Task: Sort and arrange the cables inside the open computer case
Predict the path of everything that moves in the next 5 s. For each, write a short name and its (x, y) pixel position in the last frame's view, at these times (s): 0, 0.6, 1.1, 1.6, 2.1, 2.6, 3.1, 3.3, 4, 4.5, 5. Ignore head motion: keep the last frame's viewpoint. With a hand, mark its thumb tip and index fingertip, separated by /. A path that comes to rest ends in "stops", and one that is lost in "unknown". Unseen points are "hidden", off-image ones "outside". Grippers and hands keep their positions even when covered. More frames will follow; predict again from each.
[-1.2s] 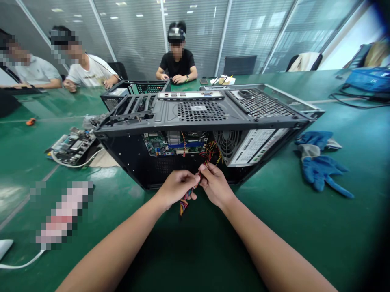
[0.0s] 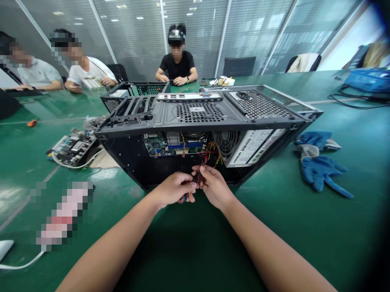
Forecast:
multicolored power cable bundle: (198, 178) (197, 178) (197, 179) (195, 176) (196, 178) (196, 177) (195, 174) (194, 173) (194, 173) (194, 171) (193, 170)
left hand: (199, 186)/(195, 193) (192, 185)/(191, 184) (198, 181)/(198, 186) (193, 183)/(191, 190) (195, 180)/(195, 184) (197, 178)/(196, 189) (194, 179)/(193, 189) (194, 179)/(194, 180) (192, 179)/(190, 186) (191, 178)/(187, 186) (189, 177)/(185, 183)
right hand: (200, 167)/(195, 169) (198, 165)/(196, 170) (204, 163)/(195, 160) (198, 161)/(195, 165) (203, 161)/(195, 160) (199, 161)/(194, 166) (197, 161)/(192, 165) (197, 160)/(192, 165) (196, 160)/(192, 164) (197, 159)/(194, 164) (196, 159)/(195, 165)

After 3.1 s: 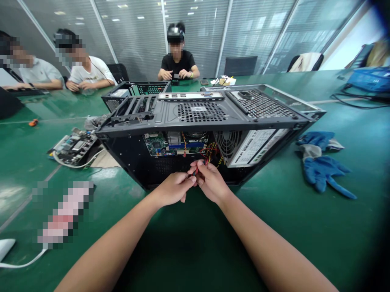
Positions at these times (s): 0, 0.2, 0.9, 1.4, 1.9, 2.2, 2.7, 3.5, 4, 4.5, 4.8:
left hand: (195, 179)/(194, 189) (195, 179)/(194, 180) (193, 179)/(191, 186) (191, 178)/(187, 186) (190, 177)/(186, 183) (193, 171)/(199, 181) (197, 171)/(201, 180) (199, 175)/(205, 182) (198, 177)/(199, 186) (194, 170)/(197, 178) (196, 172)/(196, 183)
right hand: (198, 161)/(193, 165) (198, 160)/(193, 165) (197, 160)/(193, 164) (198, 159)/(195, 164) (197, 159)/(196, 165) (197, 159)/(196, 165) (198, 158)/(196, 166) (205, 155)/(198, 159) (200, 155)/(197, 163) (201, 158)/(196, 159) (197, 158)/(193, 161)

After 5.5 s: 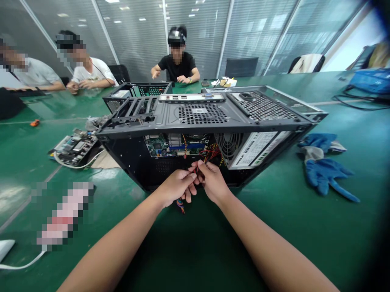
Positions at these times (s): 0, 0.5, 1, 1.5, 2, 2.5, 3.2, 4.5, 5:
left hand: (196, 175)/(197, 184) (194, 178)/(192, 173) (197, 174)/(198, 186) (194, 178)/(192, 176) (195, 175)/(195, 187) (192, 177)/(189, 176) (193, 177)/(191, 175) (193, 177)/(189, 176) (195, 176)/(196, 186)

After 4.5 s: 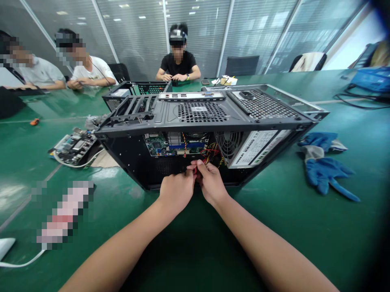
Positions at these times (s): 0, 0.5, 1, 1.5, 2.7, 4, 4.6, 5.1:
left hand: (192, 176)/(188, 175) (194, 175)/(195, 185) (192, 177)/(188, 176) (197, 173)/(198, 185) (195, 175)/(192, 184) (194, 177)/(192, 176) (195, 172)/(194, 183) (192, 176)/(187, 177)

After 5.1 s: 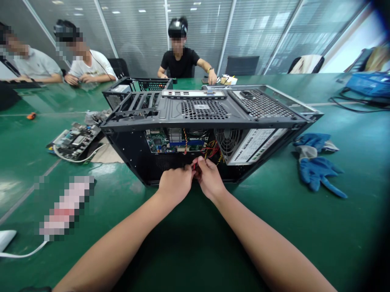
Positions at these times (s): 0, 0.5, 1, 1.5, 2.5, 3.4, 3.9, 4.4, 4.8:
left hand: (192, 172)/(187, 173) (196, 168)/(195, 180) (193, 173)/(189, 176) (193, 172)/(190, 178) (194, 174)/(188, 176) (198, 166)/(205, 174) (197, 171)/(197, 179) (200, 170)/(199, 179) (199, 167)/(200, 177)

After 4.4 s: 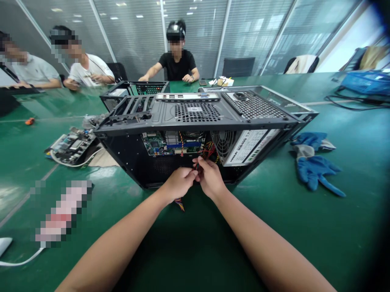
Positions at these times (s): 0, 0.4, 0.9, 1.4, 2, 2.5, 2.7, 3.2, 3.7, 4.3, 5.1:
left hand: (197, 172)/(196, 181) (196, 169)/(197, 179) (196, 175)/(194, 178) (194, 175)/(192, 177) (193, 168)/(195, 176) (190, 165)/(194, 170) (191, 165)/(194, 170) (194, 166)/(194, 176) (195, 172)/(194, 181) (194, 168)/(194, 178) (195, 169)/(194, 179)
right hand: (198, 156)/(195, 161) (201, 154)/(195, 159) (200, 154)/(196, 160) (200, 154)/(196, 160) (200, 157)/(196, 153) (200, 157)/(199, 157) (201, 156)/(198, 158) (199, 156)/(196, 161) stops

